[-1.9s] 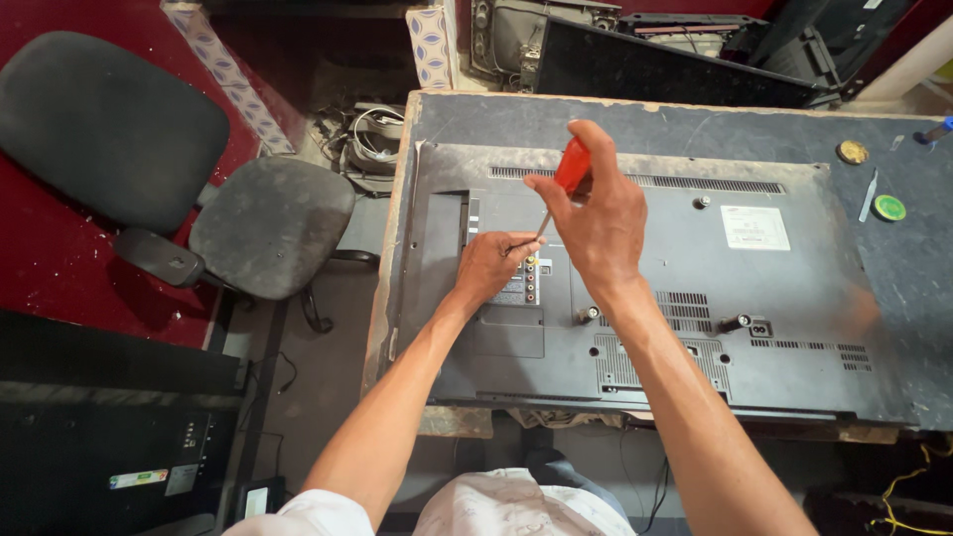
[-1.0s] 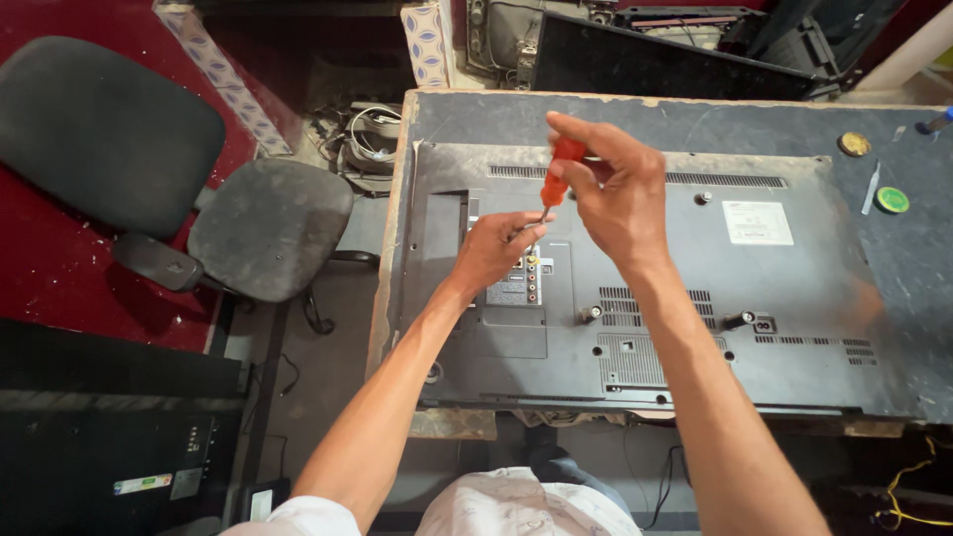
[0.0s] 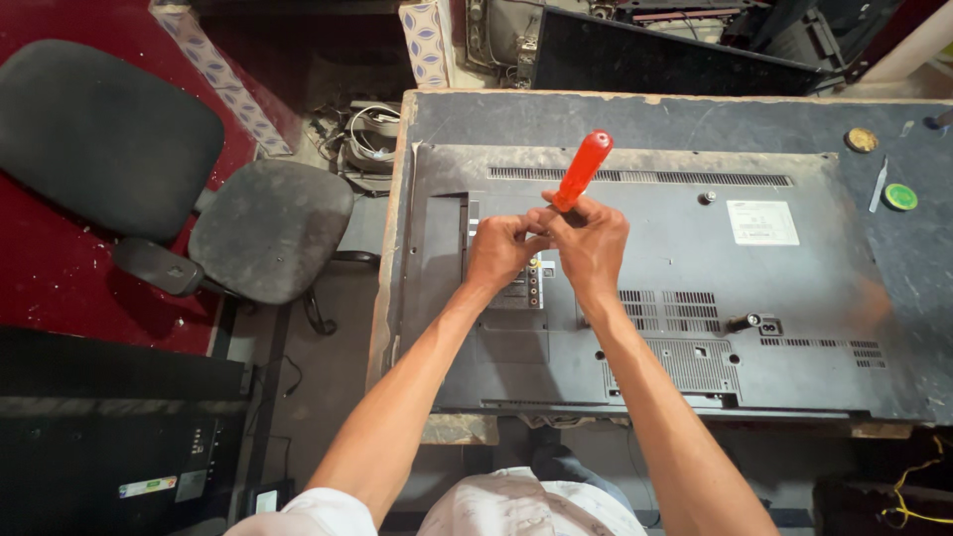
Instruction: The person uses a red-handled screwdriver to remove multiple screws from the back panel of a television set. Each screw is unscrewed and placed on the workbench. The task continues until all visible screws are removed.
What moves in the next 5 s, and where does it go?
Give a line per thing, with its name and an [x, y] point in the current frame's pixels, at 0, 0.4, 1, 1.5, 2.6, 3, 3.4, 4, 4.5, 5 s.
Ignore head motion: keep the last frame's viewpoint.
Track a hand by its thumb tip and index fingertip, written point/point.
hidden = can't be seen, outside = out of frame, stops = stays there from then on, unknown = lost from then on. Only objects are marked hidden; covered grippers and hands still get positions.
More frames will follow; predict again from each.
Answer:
red-handled screwdriver: [573, 186] [561, 186] [578, 189] [568, 194] outside outside outside [941, 280] outside outside
small green lid with white inside: [899, 197] [899, 197] [899, 197] [899, 197] [899, 197] [899, 197] [899, 197] [911, 208] [932, 230] [930, 232]
left hand: [552, 242]/[542, 232] [534, 262]/[535, 246] [525, 265]/[533, 251] [527, 265]/[535, 255] [828, 233]/[822, 247] [847, 209]/[855, 212] [882, 194]/[862, 204] [889, 227]/[884, 207] [908, 246]/[895, 238] [902, 228]/[921, 231]
right hand: [540, 210]/[547, 195] [538, 215]/[544, 194] [545, 220]/[551, 200] [544, 226]/[546, 205] outside outside outside/[943, 284] [926, 300]/[910, 293] [951, 307]/[939, 298] outside/[941, 294]

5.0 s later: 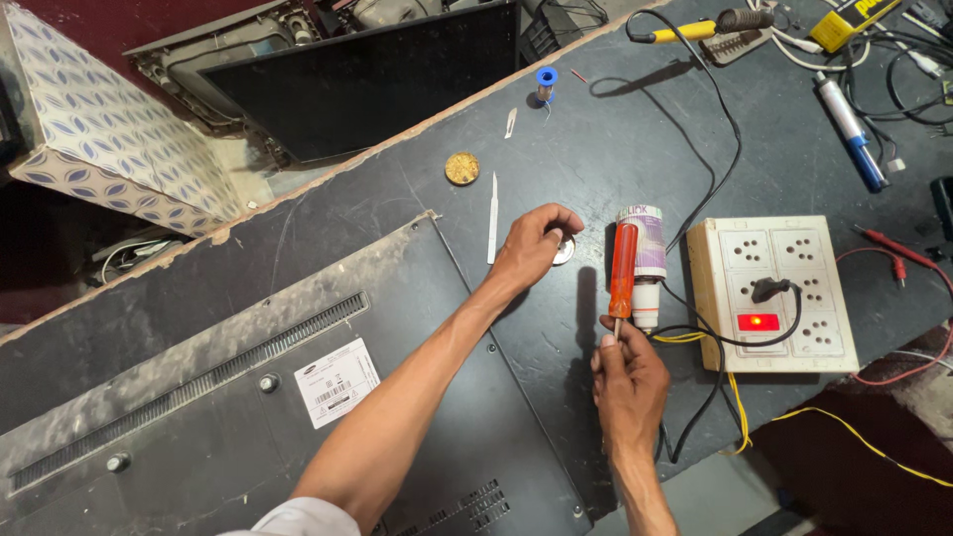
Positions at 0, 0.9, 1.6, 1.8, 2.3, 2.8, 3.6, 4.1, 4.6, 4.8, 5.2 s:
red-handled screwdriver: [621, 293] [355, 369] [126, 397] [43, 496] outside outside outside outside outside outside outside
left hand: [555, 234]/[576, 228] [334, 425]/[367, 397] [129, 468]/[103, 422] [119, 513]/[66, 450] [73, 490]/[49, 462] [65, 476]/[58, 452] [65, 443]/[49, 444] [56, 452]/[60, 436] [96, 450]/[85, 436] [94, 447]/[95, 431] [131, 449]/[117, 439]
right hand: [604, 338]/[600, 320] [339, 398]/[342, 345] [147, 381]/[51, 328] [71, 483]/outside outside outside outside outside outside outside outside

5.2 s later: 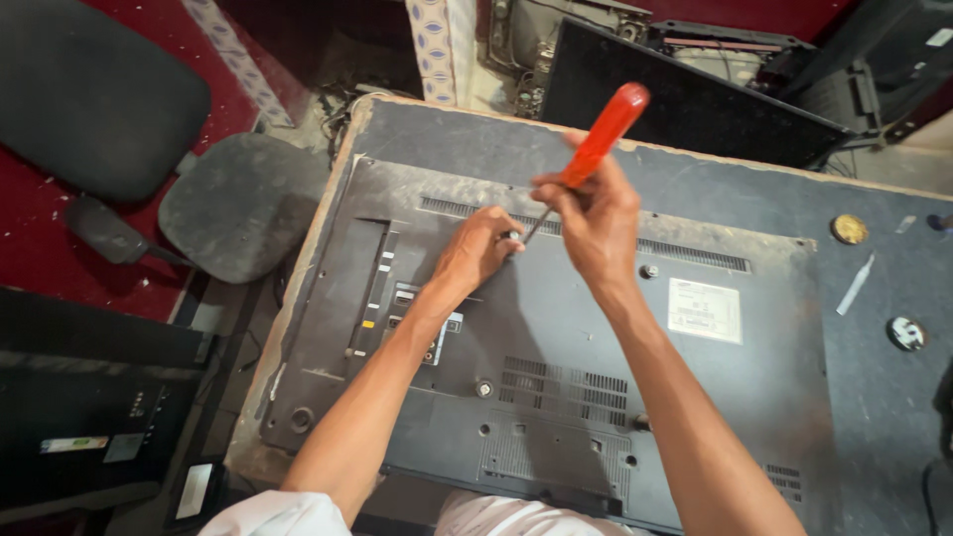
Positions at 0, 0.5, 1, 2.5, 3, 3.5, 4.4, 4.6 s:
red-handled screwdriver: [581, 167] [751, 203] [744, 210] [754, 216] [747, 213] [756, 216] outside outside
left hand: [523, 243]/[522, 229] [651, 261]/[656, 247] [669, 263]/[670, 257] [646, 290]/[654, 268] [651, 290]/[653, 267] [651, 290]/[653, 269] [850, 385]/[857, 371] [869, 380]/[881, 363]
right hand: [549, 187]/[568, 137] [723, 218]/[752, 185] [713, 218]/[749, 200] [692, 231]/[716, 204] [704, 238]/[714, 217] [705, 241]/[720, 215] outside outside

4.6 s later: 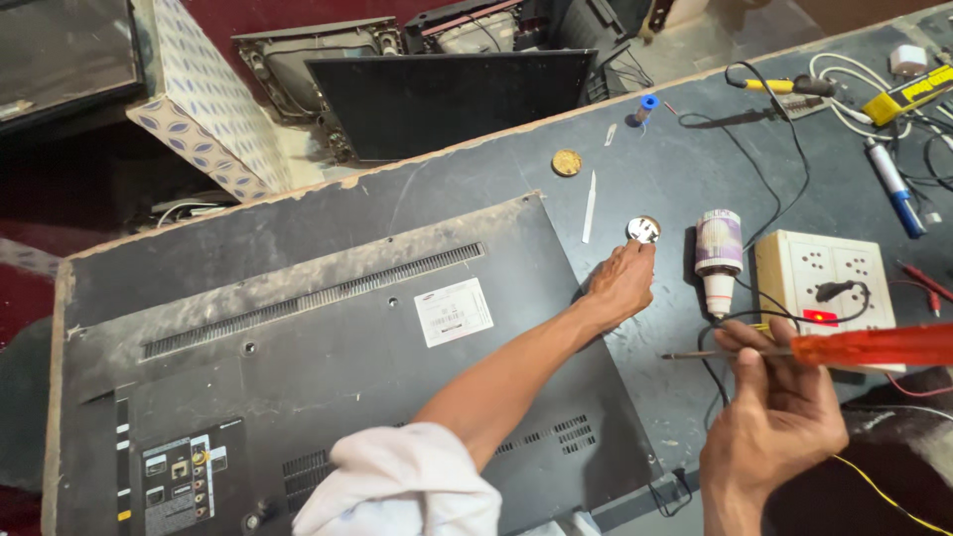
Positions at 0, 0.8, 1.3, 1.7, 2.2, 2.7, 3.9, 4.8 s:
red-handled screwdriver: [826, 348] [572, 145] [543, 123] [540, 123] [541, 136] [540, 125] [547, 124] [563, 127]
left hand: [640, 282]/[643, 261] [506, 227]/[518, 196] [535, 183]/[533, 172] [532, 185]/[533, 172] [533, 184]/[536, 180] [546, 165]/[551, 152] [519, 203]/[523, 199] [526, 202]/[526, 193]
right hand: [742, 352]/[774, 319] [550, 150]/[572, 109] [524, 130]/[540, 98] [522, 128]/[539, 97] [561, 74]/[555, 96] [542, 63]/[549, 75] [525, 151]/[526, 139] [534, 154]/[542, 130]

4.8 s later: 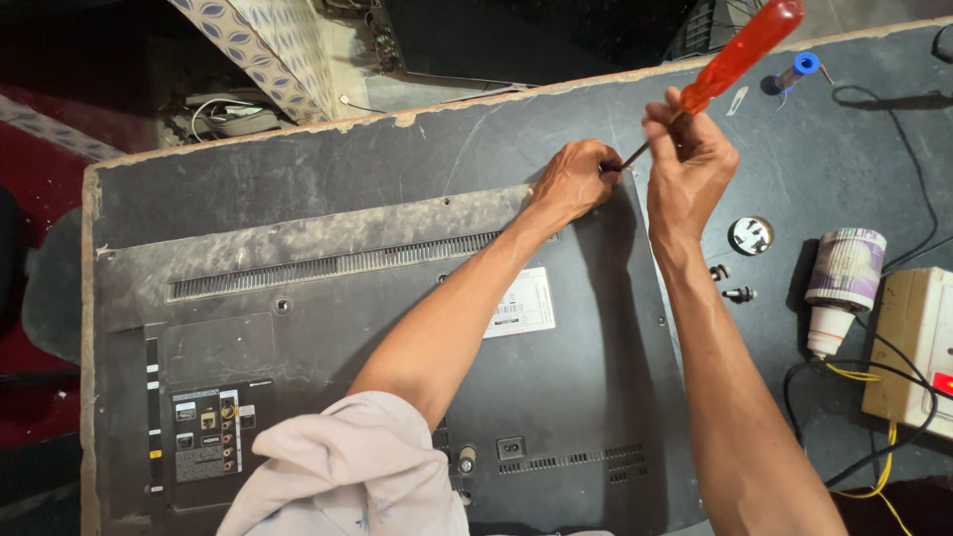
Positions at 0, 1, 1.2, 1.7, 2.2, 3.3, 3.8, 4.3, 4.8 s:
red-handled screwdriver: [703, 91] outside [909, 271] [770, 286] [755, 298] [762, 343] [769, 323] [797, 320] [763, 317]
left hand: [619, 178]/[620, 165] [702, 283]/[706, 281] [677, 270]/[715, 264] [676, 313]/[692, 305] [673, 317]/[692, 311] [690, 326]/[693, 324] [688, 325]/[697, 320] [693, 326]/[699, 323] [718, 324]/[753, 310]
right hand: [652, 122]/[671, 91] [888, 226]/[927, 197] [808, 275]/[826, 256] [713, 299]/[721, 283] [704, 308]/[711, 294] [908, 266]/[792, 333] outside/[838, 283] [746, 272]/[784, 271] [757, 295]/[823, 230]

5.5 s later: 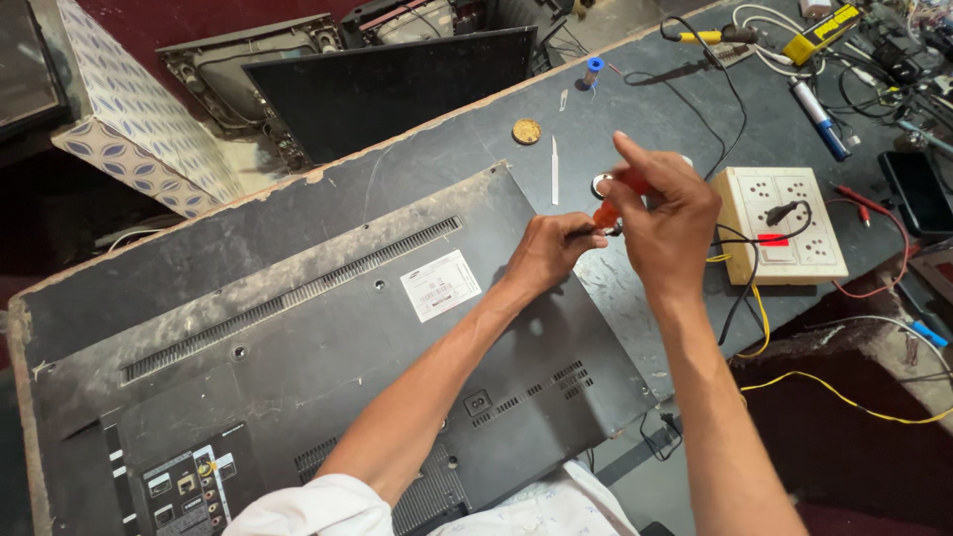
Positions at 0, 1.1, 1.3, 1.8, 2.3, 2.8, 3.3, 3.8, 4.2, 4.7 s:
red-handled screwdriver: [614, 205] [607, 206] [604, 205] [610, 202] [684, 203] [789, 231] [810, 243] [775, 240] [791, 248] [602, 377]
left hand: [597, 242]/[593, 233] [594, 244]/[606, 233] [591, 254]/[575, 241] [573, 265]/[576, 253] [575, 254]/[566, 250] [610, 224]/[596, 215] [610, 172]/[606, 171] [602, 215]/[608, 215] [624, 167]/[624, 145] [468, 347]/[485, 323]
right hand: [605, 183]/[613, 130] [593, 189]/[605, 132] [588, 190]/[604, 130] [596, 191]/[613, 129] [683, 201]/[727, 141] [793, 226]/[864, 176] [807, 248]/[875, 194] [767, 248]/[823, 191] [794, 251]/[861, 205] [601, 378]/[638, 321]

